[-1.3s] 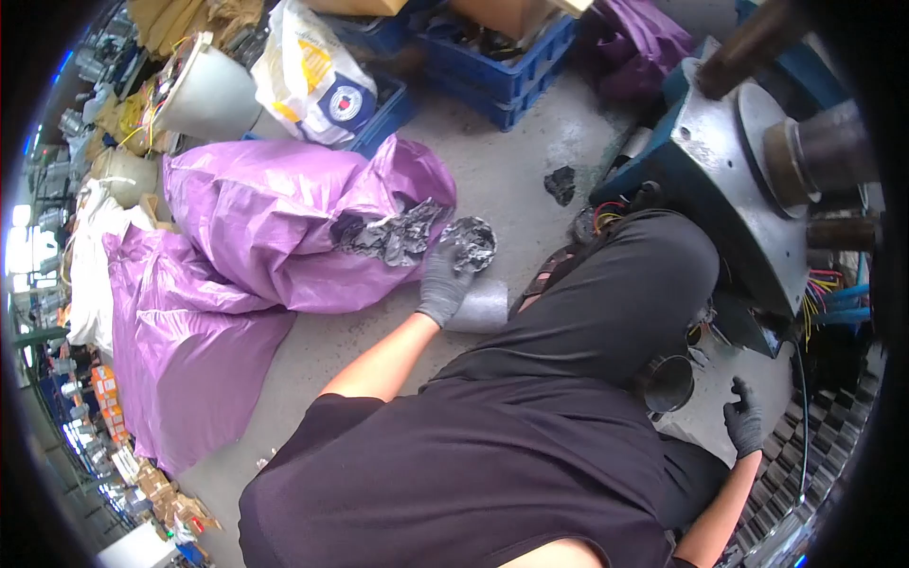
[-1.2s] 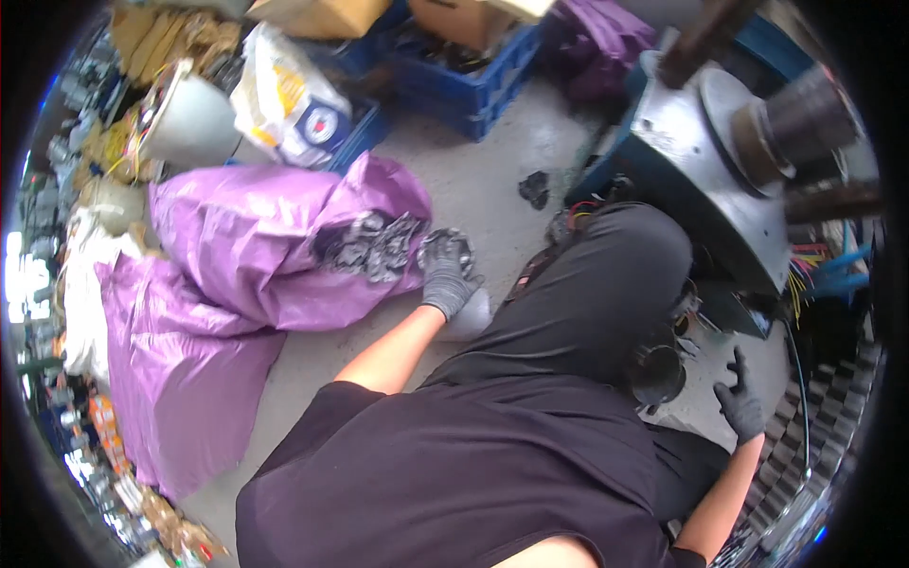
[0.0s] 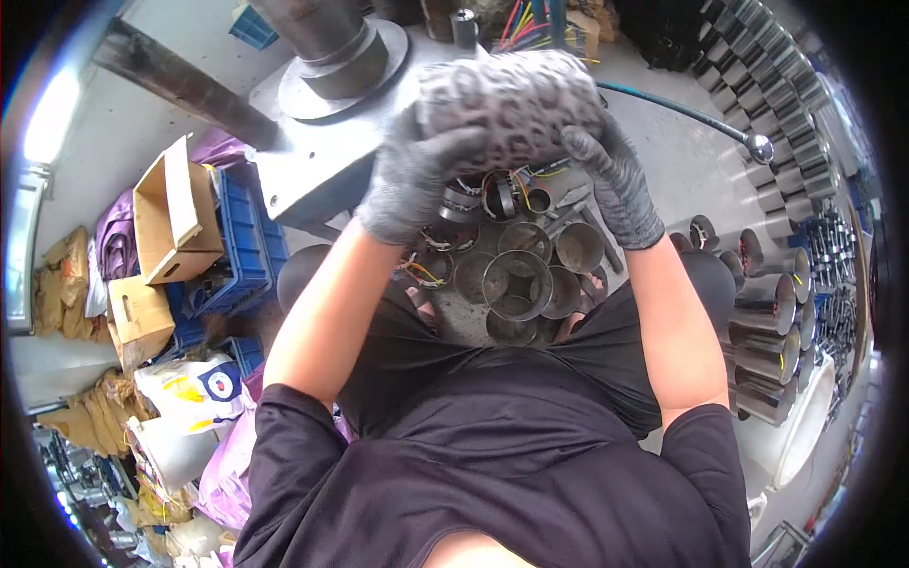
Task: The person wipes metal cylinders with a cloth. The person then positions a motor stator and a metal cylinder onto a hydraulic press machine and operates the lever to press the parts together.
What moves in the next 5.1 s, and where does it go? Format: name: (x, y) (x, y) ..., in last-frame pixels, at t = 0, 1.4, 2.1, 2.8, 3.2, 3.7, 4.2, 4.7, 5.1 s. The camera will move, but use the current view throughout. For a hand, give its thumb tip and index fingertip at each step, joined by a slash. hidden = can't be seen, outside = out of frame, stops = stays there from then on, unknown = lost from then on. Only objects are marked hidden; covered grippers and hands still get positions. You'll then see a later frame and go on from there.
leopard-print wrapping cloth: (508, 108) (497, 196) (499, 165) (585, 133) (644, 146) (569, 104) (594, 96) (585, 141) (598, 118)
grey wrapping paper: hidden hidden hidden hidden (402, 389) (354, 360) (300, 108) (538, 154) (551, 146)
steel cylinder sleeve: (508, 111) hidden hidden (481, 236) stops
steel cylinder sleeve: hidden hidden hidden hidden (403, 389) (356, 359) (299, 108) (522, 144) (549, 155)
left hand: (481, 129)/(468, 97) (483, 223)/(471, 201) (478, 169)/(471, 136) (294, 174)/(300, 151) (379, 375)/(369, 381) (348, 371)/(347, 361) (333, 166)/(317, 109) (541, 183)/(511, 108) (553, 211)/(553, 154)
right hand: (570, 136)/(561, 98) (499, 201)/(497, 180) (509, 144)/(502, 117) (565, 108)/(549, 80) (637, 95)/(614, 82) (604, 117)/(589, 99) (594, 115)/(591, 74) (608, 167)/(584, 109) (614, 133)/(597, 101)

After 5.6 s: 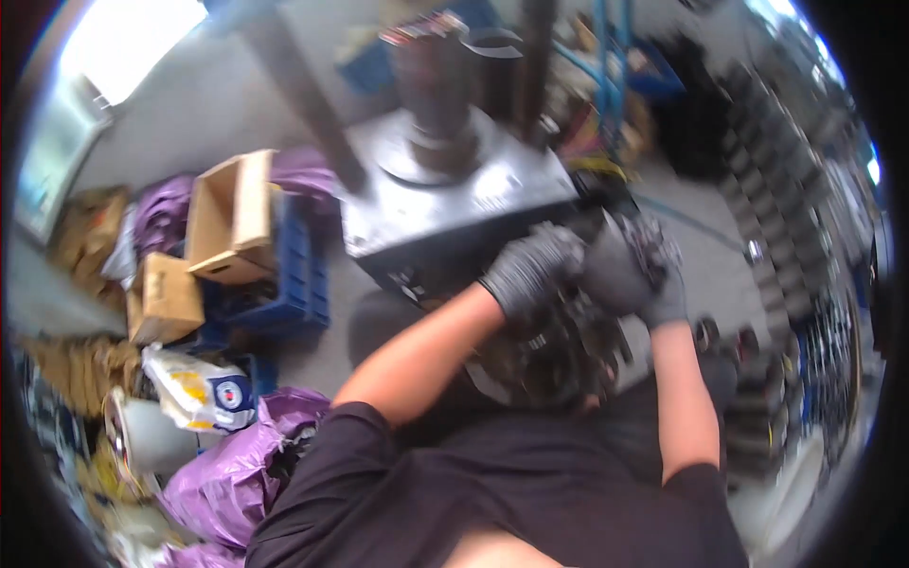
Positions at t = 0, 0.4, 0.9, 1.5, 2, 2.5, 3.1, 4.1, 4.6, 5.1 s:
leopard-print wrapping cloth: (649, 244) (664, 251) (584, 347) (608, 312) (492, 210) (338, 432) hidden hidden hidden hidden
grey wrapping paper: (611, 267) (617, 293) (597, 376) (608, 348) (529, 220) (358, 440) hidden hidden hidden hidden
steel cylinder sleeve: (614, 270) (615, 305) (605, 346) (601, 348) stops
purple woven sack: (241, 469) (241, 469) (241, 469) (241, 469) (241, 469) (241, 469) (259, 475) (264, 497) stops
left hand: (563, 275)/(569, 260) (529, 231)/(522, 224) (543, 243)/(526, 225) (593, 302)/(615, 250) (481, 220)/(479, 161) (349, 439)/(343, 423) (250, 477)/(244, 476) (301, 287)/(302, 272) (458, 319)/(449, 319) (453, 306)/(441, 304)
right hand: (658, 254)/(643, 232) (668, 267)/(655, 256) (598, 361)/(595, 337) (605, 321)/(605, 276) (616, 254)/(617, 209) (604, 281)/(591, 258) (599, 293)/(591, 274) (607, 310)/(598, 286) (588, 326)/(582, 301) (573, 324)/(564, 301)

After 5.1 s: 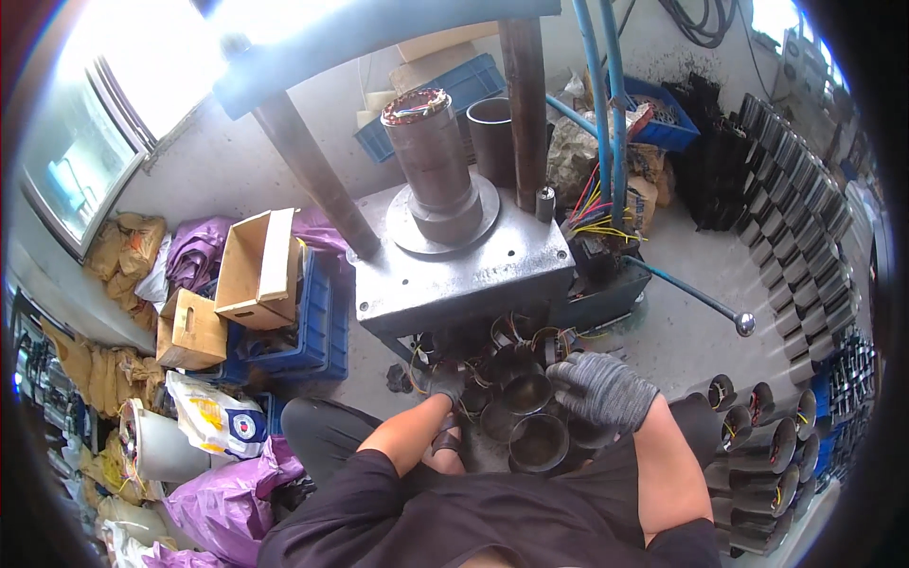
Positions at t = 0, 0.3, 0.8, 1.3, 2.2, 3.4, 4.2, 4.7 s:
steel cylinder sleeve: (538, 442) (538, 442) (538, 442) (542, 442) (351, 196) (418, 61) (408, 70) (403, 73)
press lever with ball knob: (685, 288) (685, 288) (685, 288) (686, 282) (649, 227) (651, 232) (673, 244) (673, 247)
left hand: (464, 368)/(453, 365) (459, 370)/(452, 358) (495, 419)/(540, 402) (503, 454)/(514, 436) (291, 241)/(303, 223) (389, 56)/(378, 35) (393, 44)/(370, 58) (388, 57)/(343, 48)
right hand: (559, 396)/(554, 373) (551, 396)/(543, 376) (662, 376)/(675, 355) (721, 311)/(737, 287) (682, 175)/(722, 130) (682, 188)/(717, 146) (717, 180)/(722, 158) (712, 192)/(711, 188)

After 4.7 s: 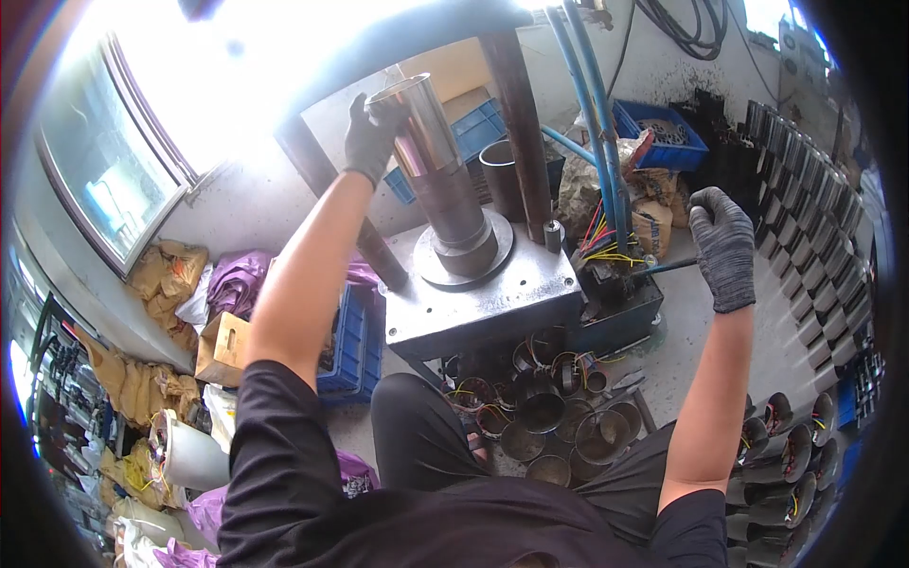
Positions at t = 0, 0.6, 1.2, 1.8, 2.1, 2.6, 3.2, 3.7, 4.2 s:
press lever with ball knob: (670, 266) (648, 299) (661, 326) (657, 324) (656, 319) (662, 317) (661, 318) (668, 253) (653, 318)
left hand: (404, 112)/(366, 104) (465, 244)/(436, 225) (474, 243)/(441, 223) stops
right hand: (696, 208)/(695, 204) (682, 357)/(669, 338) (677, 407)/(699, 403) (687, 396)/(696, 389) (694, 390)/(691, 380) (703, 391)/(704, 388) (699, 397)/(697, 389) (699, 166)/(698, 141) (684, 399)/(687, 380)

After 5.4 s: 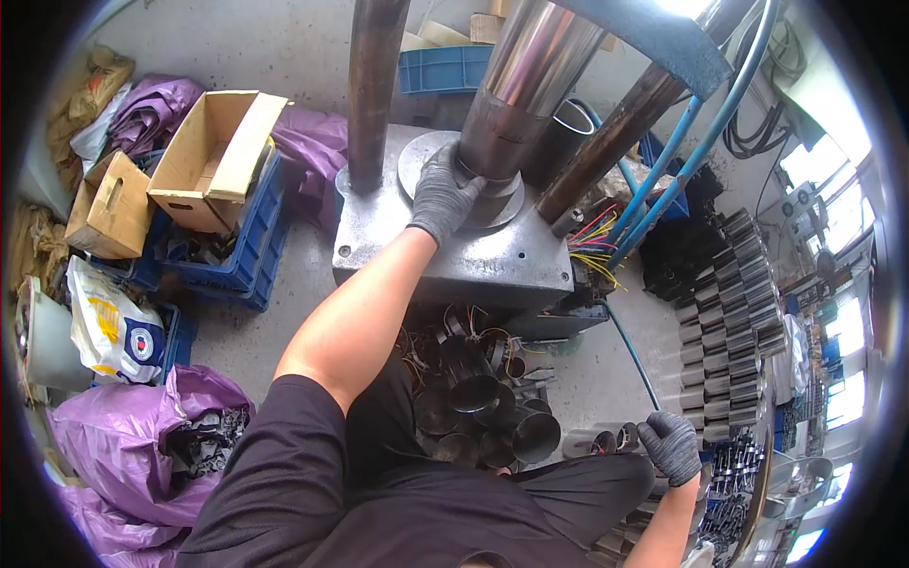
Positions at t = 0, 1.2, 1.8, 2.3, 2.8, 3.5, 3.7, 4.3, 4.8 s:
right hand: (640, 427)/(648, 431) (656, 416)/(654, 406) (658, 418)/(653, 410) (658, 420)/(651, 412) (664, 415)/(656, 407) (656, 425)/(650, 418) (660, 420)/(653, 412) (662, 417)/(654, 409) (665, 415)/(658, 404)

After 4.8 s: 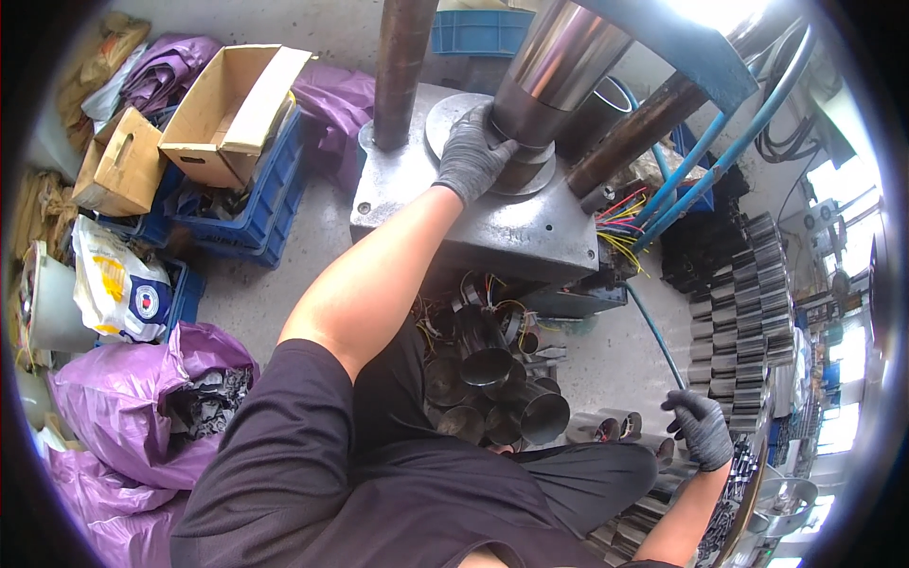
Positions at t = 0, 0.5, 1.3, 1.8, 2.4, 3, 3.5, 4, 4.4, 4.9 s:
steel cylinder sleeve: (564, 57) (564, 57) (564, 57) (564, 57) (564, 57) (564, 57) (564, 57) (581, 33) (511, 62) (584, 97)
motor stator: (528, 118) (528, 118) (528, 118) (528, 118) (528, 118) (528, 118) (528, 118) (515, 113) (505, 109) (549, 132)
press lever with ball knob: (656, 337) (657, 335) (694, 293) (702, 278) (698, 281) (703, 275) (680, 322) (682, 342) (683, 357) (683, 357)
left hand: (512, 143)/(493, 107) (511, 143)/(491, 107) (509, 142)/(489, 105) (697, 518)/(693, 504) (680, 548)/(682, 535) (653, 534)/(667, 520) (556, 205)/(558, 201) (494, 122)/(514, 131) (505, 119)/(530, 140) (506, 117)/(531, 129)
right hand: (676, 411)/(670, 399) (687, 401)/(681, 386) (773, 259)/(789, 238) (764, 226)/(772, 226) (764, 233)/(769, 234) (759, 229)/(762, 236) (723, 339)/(742, 315) (553, 76)/(575, 34) (524, 27)/(530, 19) (541, 138)/(539, 125)

